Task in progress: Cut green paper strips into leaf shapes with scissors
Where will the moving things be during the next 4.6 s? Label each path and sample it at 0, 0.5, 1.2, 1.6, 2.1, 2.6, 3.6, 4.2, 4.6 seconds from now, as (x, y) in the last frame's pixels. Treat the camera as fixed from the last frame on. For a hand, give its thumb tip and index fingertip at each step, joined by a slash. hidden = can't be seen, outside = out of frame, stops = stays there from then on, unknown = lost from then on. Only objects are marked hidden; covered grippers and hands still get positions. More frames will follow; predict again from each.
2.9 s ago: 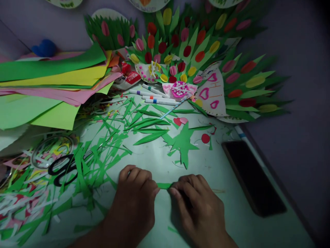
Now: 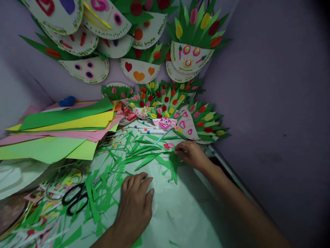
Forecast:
green paper leaf: (174, 158) (165, 191) (163, 195) (162, 195) (170, 205) (168, 211) (170, 209) (156, 167) (156, 170)
green paper leaf: hidden hidden (162, 194) (165, 196) (168, 199) (168, 199) (168, 199) (165, 201) (166, 197)
left hand: (149, 189)/(153, 180) (157, 199)/(164, 201) (152, 203)/(160, 205) (155, 197)/(161, 200) (157, 210)/(166, 208) (154, 222)/(163, 222) (156, 210)/(158, 217) (157, 187)/(158, 186) (157, 202)/(163, 205)
right hand: (176, 151)/(175, 153) (173, 197)/(166, 199) (169, 202)/(166, 199) (169, 197)/(167, 200) (181, 209)/(175, 205) (178, 216)/(172, 212) (183, 203)/(192, 206) (175, 207)/(172, 201) (172, 202)/(168, 198)

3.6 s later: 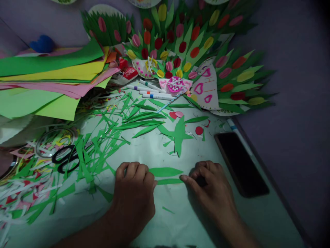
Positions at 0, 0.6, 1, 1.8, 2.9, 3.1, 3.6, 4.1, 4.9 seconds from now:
green paper leaf: (166, 182) (153, 137) (144, 133) stops
green paper leaf: (165, 172) (162, 173) (164, 170) (163, 167) (142, 125) hidden hidden hidden hidden
green paper leaf: hidden hidden hidden (167, 132) (167, 132) (174, 136) (169, 150) (165, 177) (167, 176)
left hand: (151, 179)/(152, 186) (152, 159)/(155, 157) (152, 173)/(159, 175) (155, 165)/(153, 170) (139, 132)/(133, 137) (145, 134)/(144, 134) (150, 153)/(158, 144) (154, 182)/(162, 180) (158, 170)/(154, 177)
right hand: (183, 176)/(192, 180) (172, 180)/(169, 174) (170, 174)/(166, 170) (174, 168)/(174, 171) (195, 145)/(193, 146) (179, 135)/(179, 132) (184, 145)/(185, 150) (176, 180)/(164, 179) (179, 175)/(179, 179)

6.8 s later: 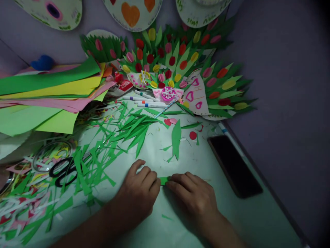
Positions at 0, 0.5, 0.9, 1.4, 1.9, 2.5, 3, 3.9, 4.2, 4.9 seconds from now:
green paper leaf: (164, 180) (165, 180) (164, 179) (165, 179) (148, 130) stops
green paper leaf: (176, 138) (176, 138) (176, 138) (176, 138) (176, 137) (180, 134) (175, 146) (162, 183) (162, 183) (158, 182)
left hand: (151, 184)/(159, 183) (153, 181)/(157, 187) (154, 175)/(153, 182) (149, 171)/(147, 181) (143, 137)/(142, 133) (146, 151)/(150, 148) (153, 169)/(161, 167) (150, 185)/(159, 183) (151, 190)/(159, 191) (151, 183)/(155, 191)
right hand: (174, 185)/(167, 185) (173, 184)/(167, 182) (175, 179)/(175, 182) (186, 175)/(191, 181) (177, 133)/(184, 134) (179, 133)/(183, 134) (171, 162)/(168, 169) (176, 187)/(167, 185) (174, 190)/(165, 188) (171, 185)/(169, 187)

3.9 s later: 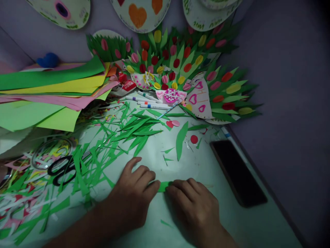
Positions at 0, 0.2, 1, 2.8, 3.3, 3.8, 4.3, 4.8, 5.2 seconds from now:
green paper leaf: (181, 139) (181, 139) (181, 139) (181, 134) (190, 123) (161, 190) (163, 188) stops
left hand: (150, 189)/(159, 187) (151, 194)/(159, 195) (152, 186)/(155, 194) (135, 164)/(140, 164) (137, 166)/(144, 167) (150, 193)/(157, 194) (149, 192)/(155, 198) (153, 186)/(155, 191) (152, 182)/(150, 186)
right hand: (177, 191)/(168, 189) (175, 195)/(165, 192) (172, 190)/(169, 191) (181, 134)/(185, 137) (192, 128)/(194, 129) (176, 193)/(167, 194) (173, 194)/(168, 191) (175, 187)/(174, 189) (177, 183)/(180, 189)

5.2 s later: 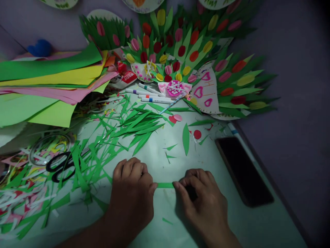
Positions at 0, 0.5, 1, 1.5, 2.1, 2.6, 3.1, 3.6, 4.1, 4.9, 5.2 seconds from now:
green paper leaf: (164, 185) (141, 139) hidden hidden hidden hidden hidden hidden hidden hidden hidden
green paper leaf: (186, 139) (186, 139) (176, 137) (186, 136) (176, 160) (164, 188) (165, 187) (164, 186) (167, 184) (152, 146) (152, 146)
green paper leaf: hidden hidden hidden hidden hidden (158, 108) (158, 108) (158, 108) (158, 108) (155, 108) (144, 82)
left hand: (153, 180)/(152, 184) (132, 141)/(133, 142) (139, 152)/(144, 148) (147, 155)/(153, 155) (152, 176)/(161, 177) (152, 193)/(160, 191) (153, 190)/(158, 195) (154, 182)/(153, 189) (149, 178)/(149, 187) (150, 162)/(155, 164) (139, 160)/(148, 155)
right hand: (179, 182)/(182, 187) (192, 156)/(193, 156) (186, 142)/(183, 141) (189, 143)/(190, 127) (175, 200)/(161, 188) (176, 196)/(167, 192) (175, 192)/(171, 190) (178, 186)/(179, 190) (191, 183)/(195, 190) (158, 108)/(159, 106) (152, 89)/(153, 90)

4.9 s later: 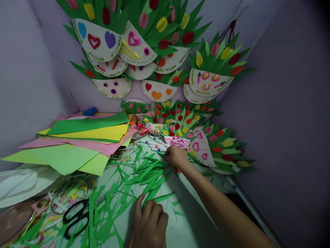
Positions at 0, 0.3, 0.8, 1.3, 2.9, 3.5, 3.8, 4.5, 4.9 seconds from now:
green paper leaf: (164, 158) (161, 144) (167, 186) (175, 245) (180, 224) (156, 206) hidden hidden hidden
left hand: (162, 218)/(167, 221) (158, 213)/(165, 208) (161, 245)/outside (162, 247)/outside (163, 228)/(163, 237) (148, 216)/(149, 225) (72, 199)/(80, 202) (38, 179)/(33, 168) (54, 155)/(65, 153)
right hand: (166, 158)/(167, 156) (166, 149)/(166, 150) (184, 236)/(175, 241) outside/(181, 246) (208, 235)/(203, 228) (162, 195)/(166, 198) (172, 175)/(177, 172) (75, 161)/(71, 163) (106, 153)/(109, 141)

